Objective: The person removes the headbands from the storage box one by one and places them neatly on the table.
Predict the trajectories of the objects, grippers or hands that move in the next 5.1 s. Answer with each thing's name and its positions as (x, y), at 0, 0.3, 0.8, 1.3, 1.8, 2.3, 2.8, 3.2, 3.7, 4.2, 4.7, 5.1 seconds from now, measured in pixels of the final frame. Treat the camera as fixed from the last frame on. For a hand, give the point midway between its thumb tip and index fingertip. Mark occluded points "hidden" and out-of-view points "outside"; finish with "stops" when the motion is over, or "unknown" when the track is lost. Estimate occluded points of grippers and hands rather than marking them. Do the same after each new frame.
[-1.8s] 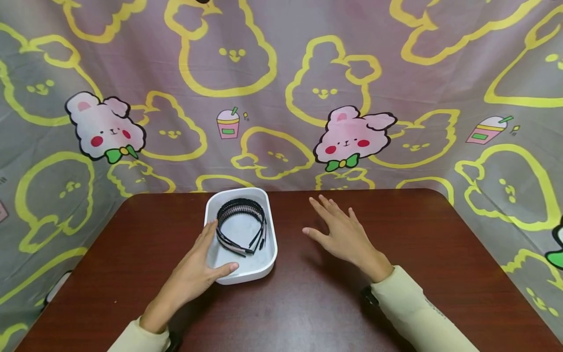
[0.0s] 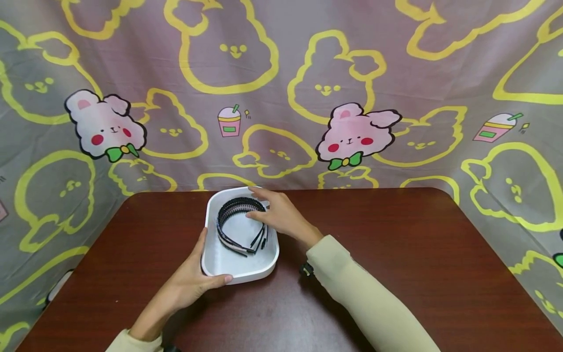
thin black headband: (242, 221) (242, 221) (242, 221) (242, 221) (242, 221) (242, 221) (242, 220) (241, 219) (241, 217) (239, 215) (246, 207) (257, 204)
right hand: (247, 201) (243, 199) (243, 199) (243, 197) (245, 197) (244, 199) (246, 199) (245, 198) (245, 197) (243, 194) (250, 187) (261, 184)

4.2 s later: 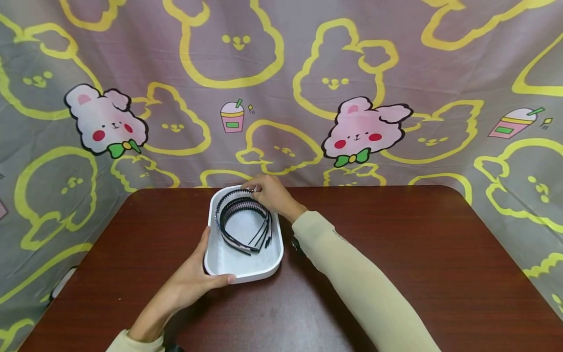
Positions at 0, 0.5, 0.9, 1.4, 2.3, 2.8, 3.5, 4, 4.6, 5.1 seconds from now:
thin black headband: (242, 213) (249, 206) (261, 203) (280, 200) (302, 198) (302, 201) (301, 206) stops
right hand: (246, 192) (253, 185) (265, 182) (285, 180) (308, 180) (308, 184) (308, 188) stops

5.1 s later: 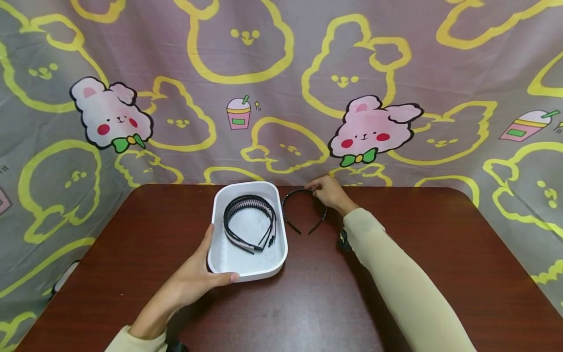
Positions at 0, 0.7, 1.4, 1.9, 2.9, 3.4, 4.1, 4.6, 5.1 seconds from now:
right hand: (310, 191) (310, 192) (308, 187) (305, 185) (286, 182) (273, 188) (257, 193) (254, 195) (251, 195)

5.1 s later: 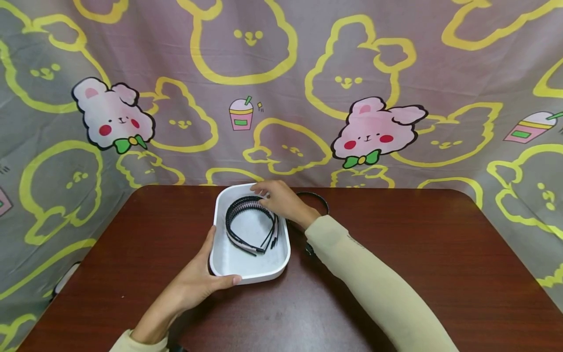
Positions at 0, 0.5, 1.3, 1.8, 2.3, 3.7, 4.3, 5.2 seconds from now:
thin black ridged headband: (251, 221) (251, 221) (251, 221) (251, 220) (250, 220) (250, 215) (257, 210) (280, 204)
right hand: (253, 196) (251, 196) (249, 198) (249, 198) (251, 197) (252, 191) (258, 185) (281, 178)

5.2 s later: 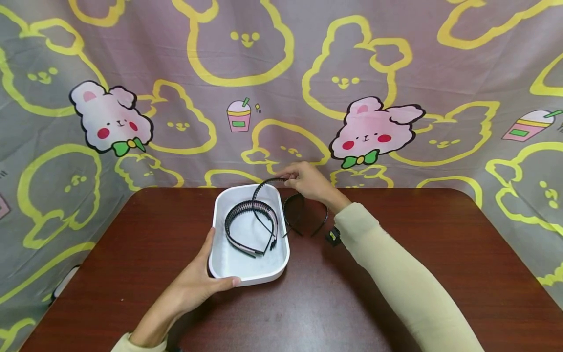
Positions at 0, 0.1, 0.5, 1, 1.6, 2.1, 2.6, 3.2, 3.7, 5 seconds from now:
thin black ridged headband: (279, 205) (282, 204) (292, 203) (311, 202) (331, 207) (345, 211) (350, 212) stops
right hand: (280, 179) (282, 180) (294, 178) (314, 179) (334, 186) (347, 190) (354, 192) stops

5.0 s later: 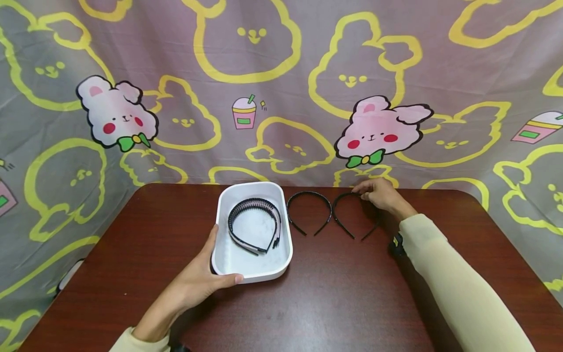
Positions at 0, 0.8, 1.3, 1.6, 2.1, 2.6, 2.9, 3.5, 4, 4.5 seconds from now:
right hand: (358, 195) (357, 194) (357, 195) (357, 194) (356, 194) (357, 193) (355, 190) (347, 186) (334, 185) (315, 186)

